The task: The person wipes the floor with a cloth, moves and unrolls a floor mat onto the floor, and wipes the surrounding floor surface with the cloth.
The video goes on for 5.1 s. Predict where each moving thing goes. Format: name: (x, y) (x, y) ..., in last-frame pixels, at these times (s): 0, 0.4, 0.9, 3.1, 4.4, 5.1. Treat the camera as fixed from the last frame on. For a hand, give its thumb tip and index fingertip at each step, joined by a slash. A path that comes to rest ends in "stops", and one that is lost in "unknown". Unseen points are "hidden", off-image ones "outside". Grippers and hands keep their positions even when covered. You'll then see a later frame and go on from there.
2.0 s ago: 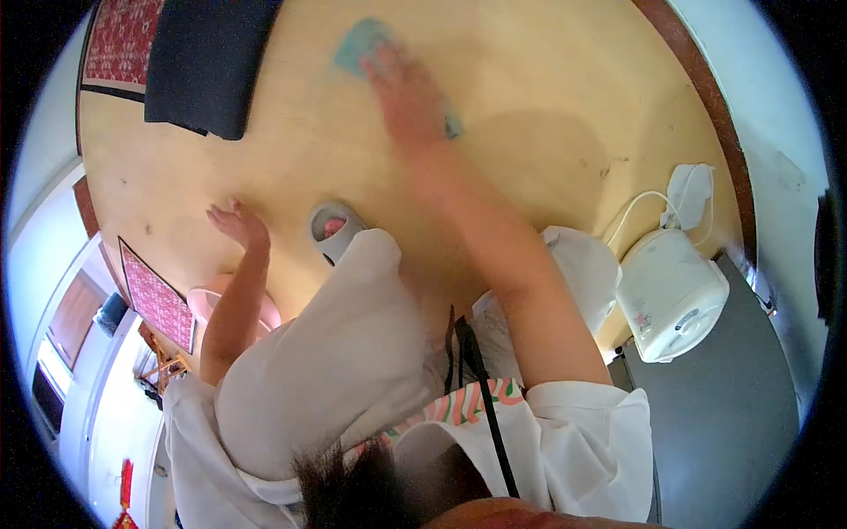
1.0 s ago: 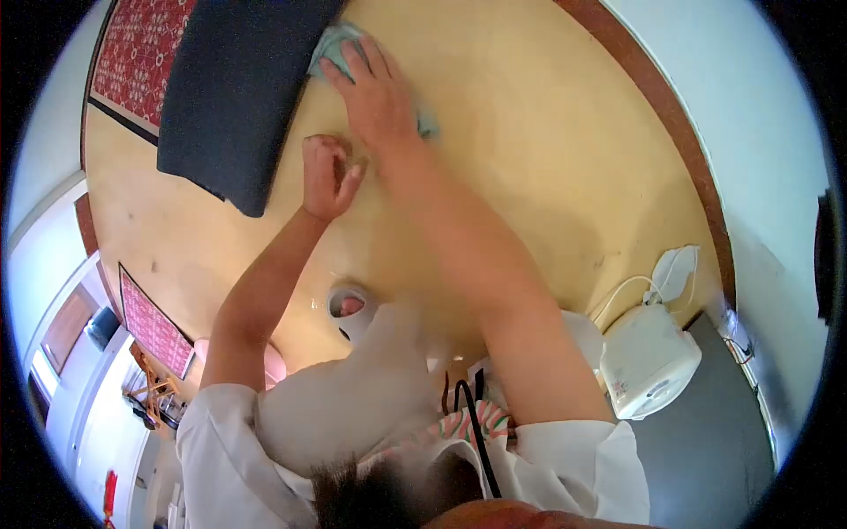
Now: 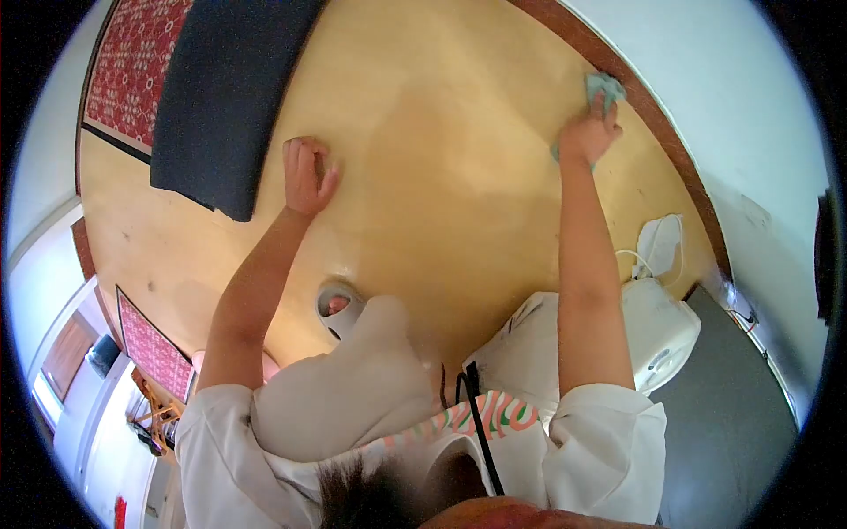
green cleaning cloth: (602, 90) (605, 177) (522, 275) (302, 235) (278, 231) (250, 291)
left hand: (337, 161)/(323, 151) (320, 135)/(329, 127) (411, 243)/(500, 246) (261, 316)/(244, 307) (269, 318)/(254, 306) (257, 306)/(253, 305)
right hand: (581, 112)/(595, 91) (619, 170)/(625, 149) (530, 284)/(532, 251) (291, 220)/(283, 216) (285, 232)/(283, 220) (266, 296)/(252, 294)

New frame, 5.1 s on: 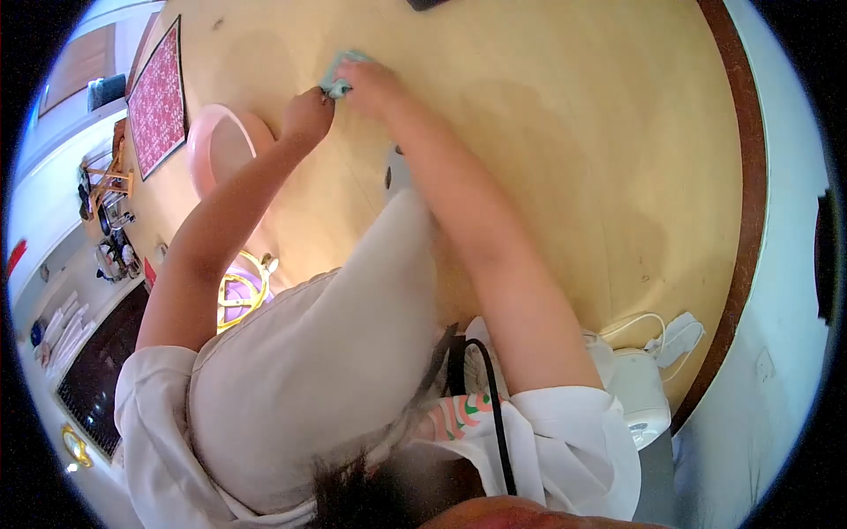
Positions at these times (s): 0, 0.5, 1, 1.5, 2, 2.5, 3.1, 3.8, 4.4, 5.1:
green cleaning cloth: (340, 74) (400, 41) (375, 53) (390, 46) (379, 66) (414, 64) (423, 85) (401, 61) (514, 4) (489, 10)
left hand: (326, 98)/(320, 97) (328, 114)/(331, 103) (322, 115)/(320, 109) (329, 80)/(331, 70) (356, 48)/(361, 36) (382, 46)/(388, 24) (387, 74)/(398, 51) (377, 72)/(370, 57) (380, 80)/(377, 67) (345, 57)/(335, 43)
right hand: (352, 92)/(338, 79) (406, 59)/(400, 45) (380, 61)/(378, 50) (409, 56)/(412, 45) (399, 71)/(398, 59) (437, 73)/(424, 56) (443, 99)/(430, 84) (411, 62)/(406, 47) (525, 29)/outside (484, 34)/(486, 5)

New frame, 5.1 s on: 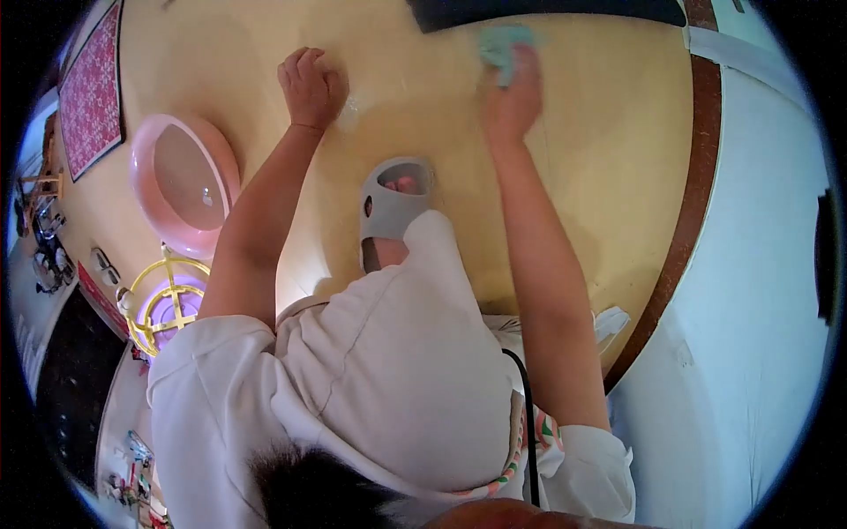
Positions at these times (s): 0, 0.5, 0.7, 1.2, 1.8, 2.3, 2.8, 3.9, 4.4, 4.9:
green cleaning cloth: (503, 50) (372, 71) (334, 105) (468, 75) (493, 126) (654, 31) (632, 84) (628, 61) (672, 70) (675, 214)
left hand: (327, 66)/(319, 49) (291, 65)/(277, 56) (290, 65)/(276, 55) (293, 62)/(279, 44) (407, 39)/(408, 10) (521, 140)/(539, 108) (522, 138)/(544, 109) (509, 129)/(525, 108) (499, 120)/(533, 108) (504, 114)/(537, 110)
right hand: (490, 73)/(503, 46) (386, 91)/(382, 69) (359, 119)/(348, 97) (480, 89)/(484, 57) (494, 152)/(514, 120) (668, 52)/(673, 32) (633, 99)/(635, 80) (622, 75)/(631, 58) (682, 79)/(687, 60) (663, 222)/(677, 212)

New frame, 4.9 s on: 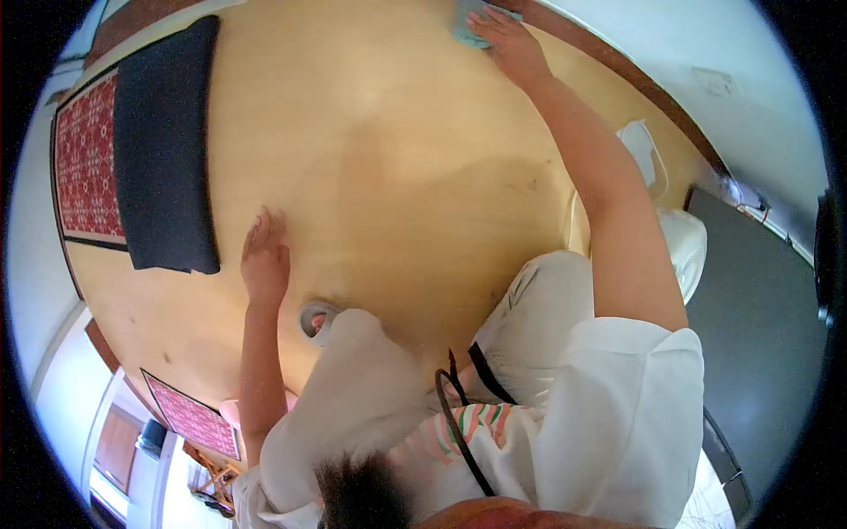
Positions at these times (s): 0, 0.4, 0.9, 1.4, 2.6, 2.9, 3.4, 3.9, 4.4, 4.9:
green cleaning cloth: (474, 24) (639, 96) (514, 163) (532, 54) (519, 54) (481, 192) (516, 162) (555, 155) (550, 241) (527, 278)
right hand: (486, 43)/(469, 21) (640, 100)/(648, 90) (529, 181)/(511, 167) (542, 65)/(538, 48) (528, 63)/(519, 46) (502, 195)/(483, 183) (529, 181)/(516, 160) (567, 175)/(560, 156) (551, 251)/(563, 238) (518, 290)/(538, 271)

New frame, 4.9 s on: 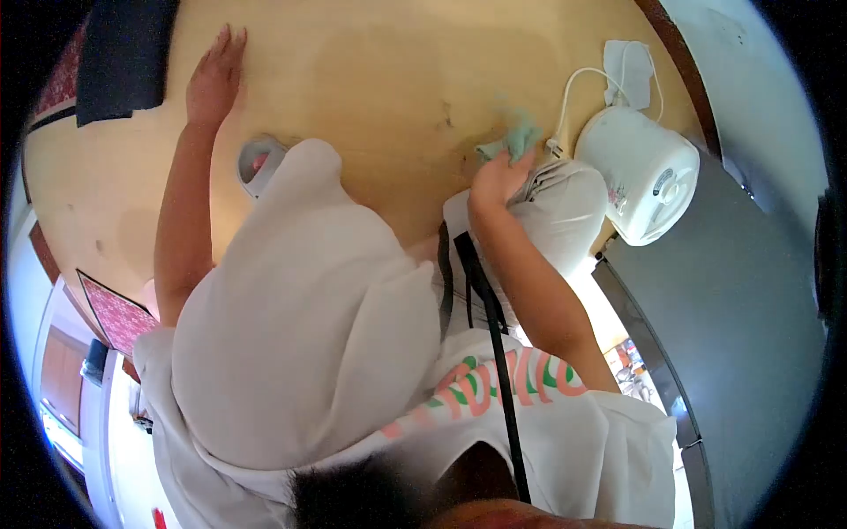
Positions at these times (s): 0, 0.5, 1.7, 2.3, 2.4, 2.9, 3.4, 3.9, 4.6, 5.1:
green cleaning cloth: (512, 140) (450, 103) (535, 40) (480, 85) (500, 88) (465, 93) (412, 101) (378, 71) (506, 87) (308, 93)
left hand: (232, 60)/(243, 30) (240, 59)/(245, 31) (337, 77)/(341, 64) (356, 95)/(356, 81) (355, 95)/(357, 81) (350, 108)/(348, 98) (377, 111)/(377, 94) (152, 178)/(136, 179) (357, 114)/(356, 99) (141, 198)/(122, 211)
right hand: (500, 151)/(524, 136) (436, 125)/(467, 113) (545, 50)/(546, 39) (488, 95)/(493, 82) (507, 98)/(517, 89) (477, 98)/(485, 86) (435, 109)/(439, 92) (378, 98)/(381, 69) (509, 93)/(514, 80) (320, 114)/(313, 90)

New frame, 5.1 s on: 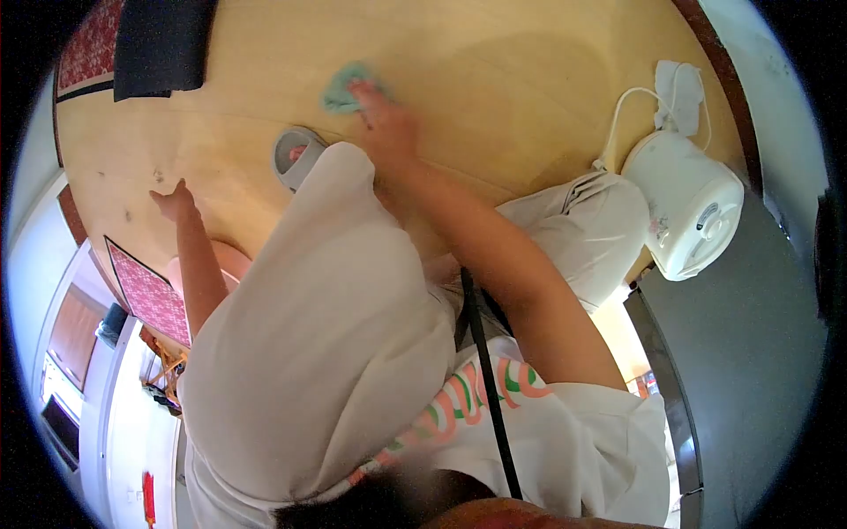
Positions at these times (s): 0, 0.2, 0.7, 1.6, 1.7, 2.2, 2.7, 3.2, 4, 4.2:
green cleaning cloth: (351, 89) (377, 73) (481, 54) (286, 78) (285, 78) (288, 110) (387, 70) (580, 42) (189, 178) (233, 96)
left hand: (176, 177)/(154, 186) (192, 157)/(159, 163) (270, 99)/(252, 79) (249, 104)/(239, 84) (285, 103)/(234, 70) (251, 97)/(242, 84) (192, 149)/(199, 148) (246, 154)/(245, 127) (197, 186)/(181, 191) (196, 171)/(167, 174)
right hand: (362, 111)/(356, 86) (398, 85)/(398, 62) (484, 76)/(494, 54) (313, 71)/(291, 70) (314, 72)/(288, 75) (314, 91)/(293, 96) (411, 61)/(402, 60) (578, 51)/(594, 46) (196, 178)/(188, 167) (243, 102)/(240, 83)

